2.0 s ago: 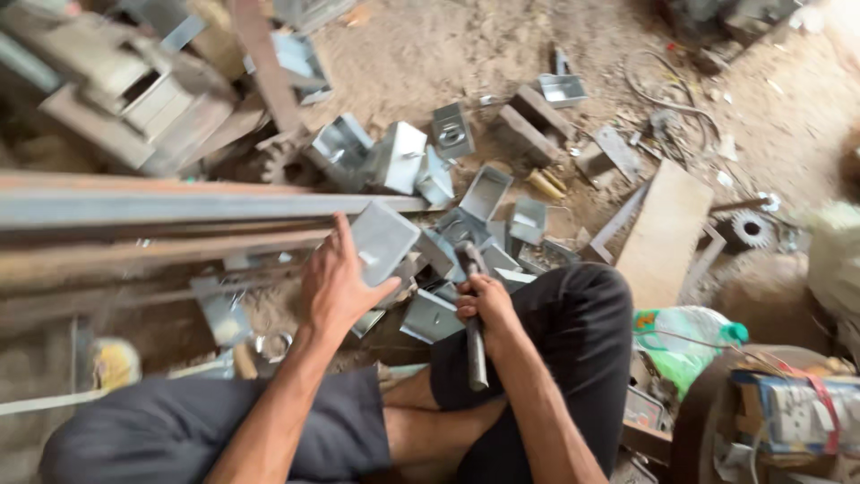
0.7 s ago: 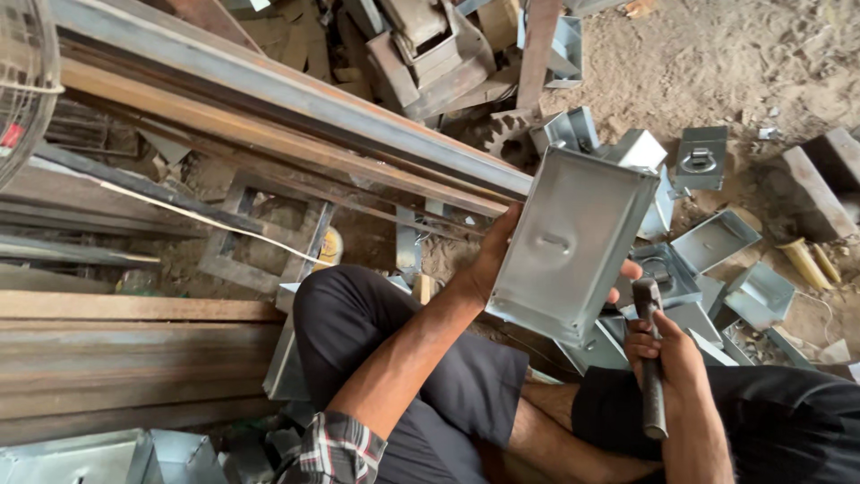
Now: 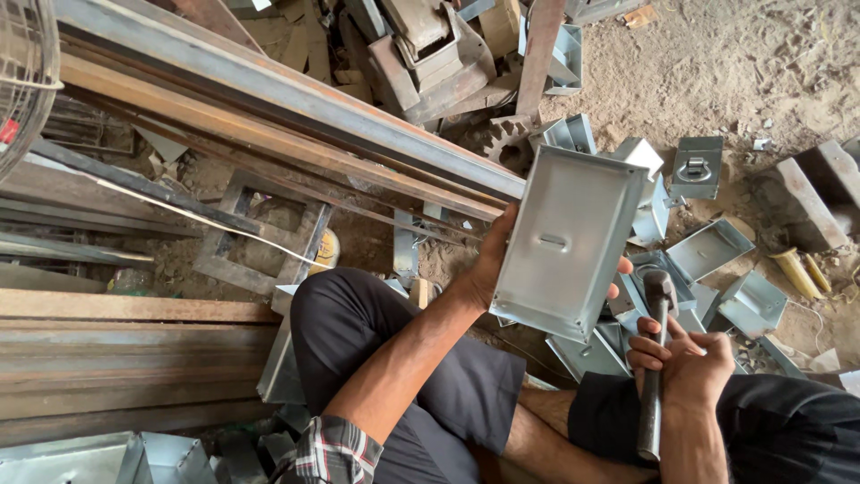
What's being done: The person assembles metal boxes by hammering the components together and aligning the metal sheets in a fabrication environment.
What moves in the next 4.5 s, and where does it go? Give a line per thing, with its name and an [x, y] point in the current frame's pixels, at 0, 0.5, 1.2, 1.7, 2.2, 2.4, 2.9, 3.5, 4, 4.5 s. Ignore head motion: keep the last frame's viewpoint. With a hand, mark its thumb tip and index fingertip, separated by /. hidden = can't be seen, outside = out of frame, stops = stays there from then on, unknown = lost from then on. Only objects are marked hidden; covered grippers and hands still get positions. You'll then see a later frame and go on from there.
rectangular sheet-metal box: [567, 242] [564, 244] [571, 256] [576, 240] [570, 231] [568, 227] [585, 231] [574, 237] [577, 237] [585, 233]
ball-peen hammer: [654, 352] [646, 358] [642, 362] [643, 359] [641, 360] [638, 361] [638, 354] [656, 326] [649, 261] [667, 342]
left hand: [509, 193]/[609, 216] [510, 193]/[610, 225] [505, 242]/[570, 243] [531, 241]/[582, 240] [521, 217]/[571, 226] [546, 242]/[565, 206] [591, 287]/[561, 191] [580, 293]/[548, 200] [581, 292]/[551, 200] [575, 290]/[555, 189]
right hand: [696, 333]/[654, 308] [661, 346]/[641, 321] [657, 345]/[635, 318] [658, 342]/[634, 317] [657, 344]/[632, 320] [650, 333]/[632, 326] [653, 316]/[627, 315] [638, 314]/[662, 278] [626, 270]/[643, 215] [661, 323]/[685, 290]

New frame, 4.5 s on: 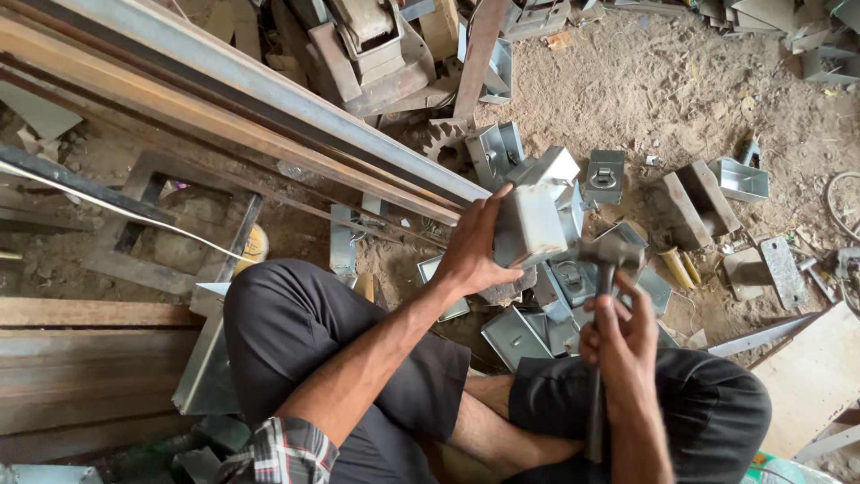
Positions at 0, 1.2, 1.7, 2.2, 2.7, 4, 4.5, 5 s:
rectangular sheet-metal box: [529, 226] [517, 247] [491, 259] [504, 247] [509, 250] [485, 205] [451, 180] [430, 178]
ball-peen hammer: [602, 323] [573, 343] [574, 339] [591, 281] [559, 258] [640, 300] [599, 336] [534, 283]
left hand: [520, 280]/[503, 184] [522, 266]/[512, 208] [493, 261]/[482, 241] [498, 267]/[482, 241] [498, 270]/[486, 237] [471, 193]/[473, 196] [428, 168]/[435, 172] [412, 172]/[420, 166]
right hand: [598, 306]/[614, 276] [561, 313]/[578, 297] [560, 314]/[579, 289] [580, 287]/[604, 249] [555, 257]/[570, 217] [641, 271]/[657, 250] [581, 315]/[602, 284] [528, 295]/[543, 295]

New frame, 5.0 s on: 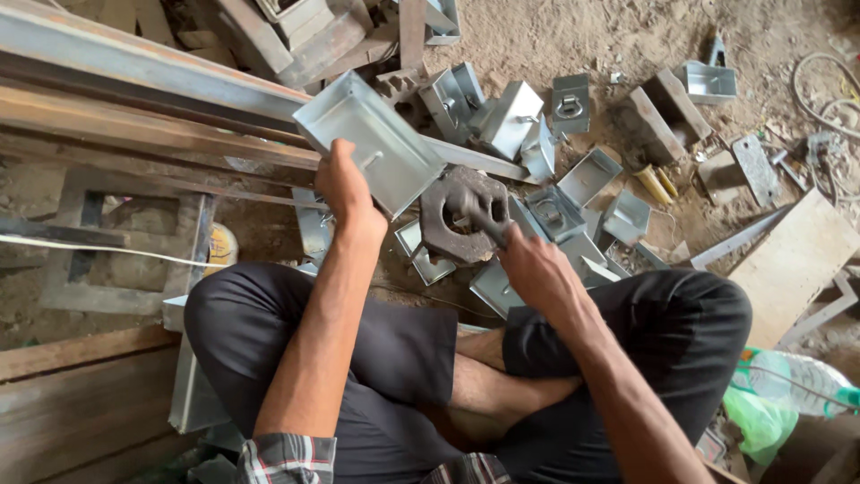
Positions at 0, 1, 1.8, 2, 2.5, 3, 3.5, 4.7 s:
rectangular sheet-metal box: [370, 144] [352, 151] [356, 154] [386, 160] [455, 180] [458, 186] [454, 175] [443, 191]
ball-peen hammer: [500, 235] [513, 260] [496, 256] [511, 252] [539, 257] stops
left hand: [347, 140]/[357, 132] [330, 147]/[343, 134] [332, 155]/[335, 146] [364, 155]/[368, 148] [460, 202]/[434, 184] [469, 211]/[428, 187] [468, 196]/[424, 193] [451, 194]/[425, 173]
right hand: [496, 248]/[511, 245] [520, 278]/[536, 280] [501, 269]/[515, 265] [522, 268]/[519, 282] [531, 258]/[523, 270] [524, 257]/[526, 277] [521, 261]/[527, 278] [521, 264]/[526, 279]

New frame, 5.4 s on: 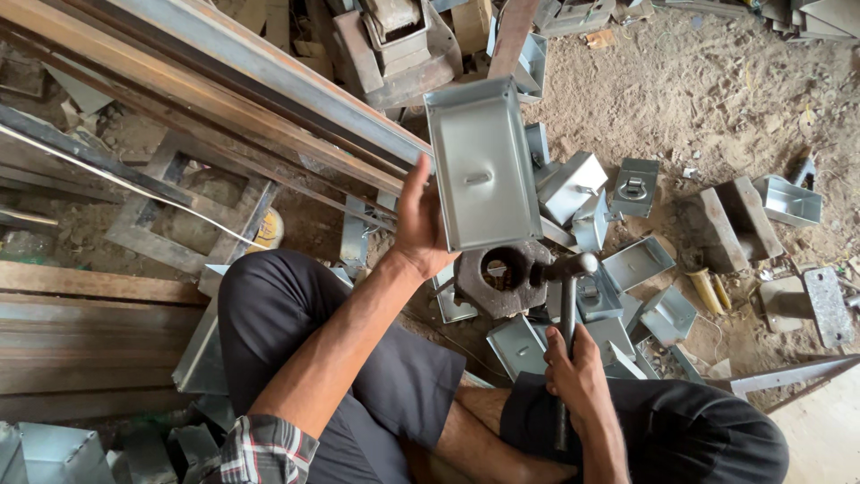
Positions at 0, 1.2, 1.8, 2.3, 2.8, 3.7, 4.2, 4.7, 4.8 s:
rectangular sheet-metal box: [482, 164] [516, 194] [525, 243] [520, 246] [514, 250] [531, 205] [618, 282] [641, 479] outside
ball-peen hammer: [566, 331] [571, 330] [583, 330] [571, 291] [558, 268] [513, 335] [550, 352] stops
left hand: [416, 161]/[487, 166] [465, 192]/[511, 199] [510, 291]/[513, 198] [496, 290]/[487, 216] [497, 287]/[487, 212] [511, 260]/[478, 182] [553, 329]/[564, 265] [579, 352]/[577, 290] [586, 346]/[585, 296]
right hand: [550, 329]/[552, 345] [553, 327]/[554, 339] [597, 317]/[571, 327] [569, 300]/[557, 320] [557, 296]/[545, 317] [515, 321]/[514, 297] [603, 350]/[615, 293] [629, 407]/[671, 381] [621, 415]/[672, 391]

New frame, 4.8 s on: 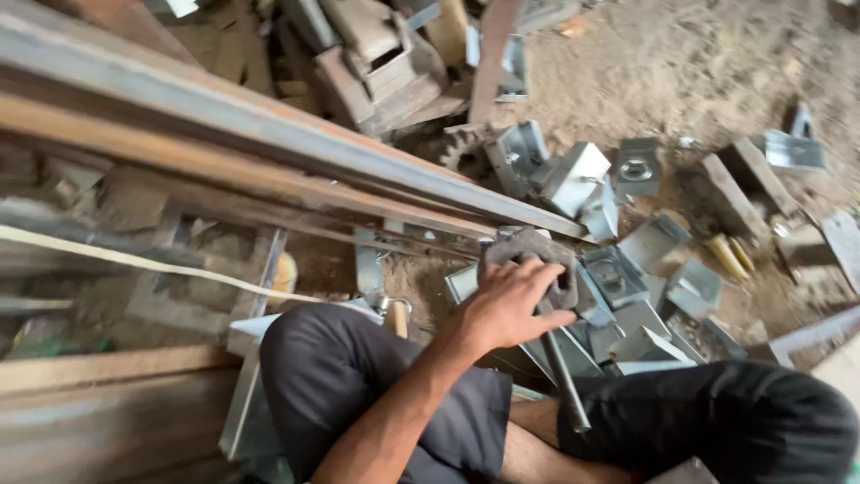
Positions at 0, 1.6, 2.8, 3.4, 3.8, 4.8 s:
rectangular sheet-metal box: [683, 473] outside hidden hidden hidden hidden
rectangular sheet-metal box: hidden hidden [102, 464] outside outside [434, 60]
left hand: [573, 323]/[558, 273] [518, 377]/[529, 352] [381, 392]/[375, 376] outside outside [490, 85]/[341, 28]
right hand: [623, 381]/[664, 341] outside [557, 318]/[561, 310] [471, 277]/[469, 254] [452, 294]/[455, 264] [497, 267]/[485, 255]

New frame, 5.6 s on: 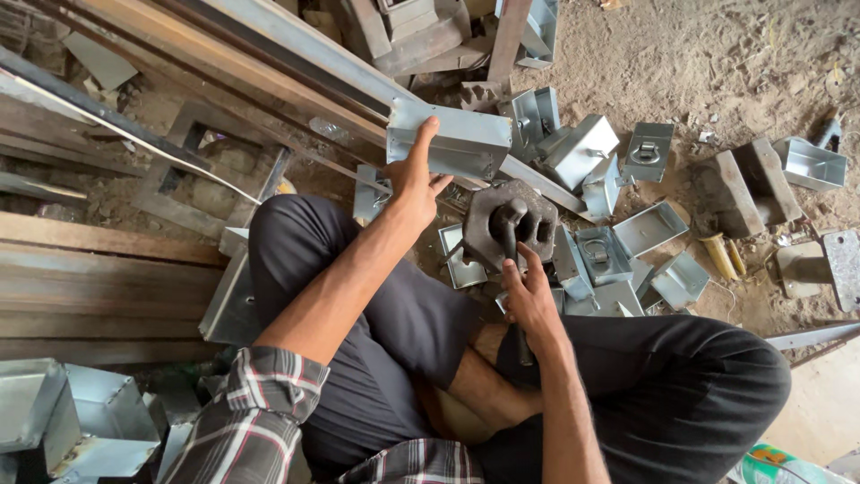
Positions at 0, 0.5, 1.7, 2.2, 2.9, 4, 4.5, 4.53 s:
rectangular sheet-metal box: [450, 141] [447, 142] [525, 206] [289, 37] [167, 24] outside outside outside
left hand: [436, 126]/[407, 143] [434, 123]/[397, 163] [502, 165]/[515, 145] [466, 147]/[475, 156] [472, 142]/[477, 154] [462, 152]/[466, 164] [471, 156]/[476, 167] [471, 157]/[476, 167]
right hand: [505, 264]/[517, 245] [501, 265]/[521, 245] [521, 259]/[525, 217] [262, 148]/[323, 71] [108, 151]/[227, 58] outside/[73, 23] [3, 45]/[143, 12] [36, 45]/[163, 9]

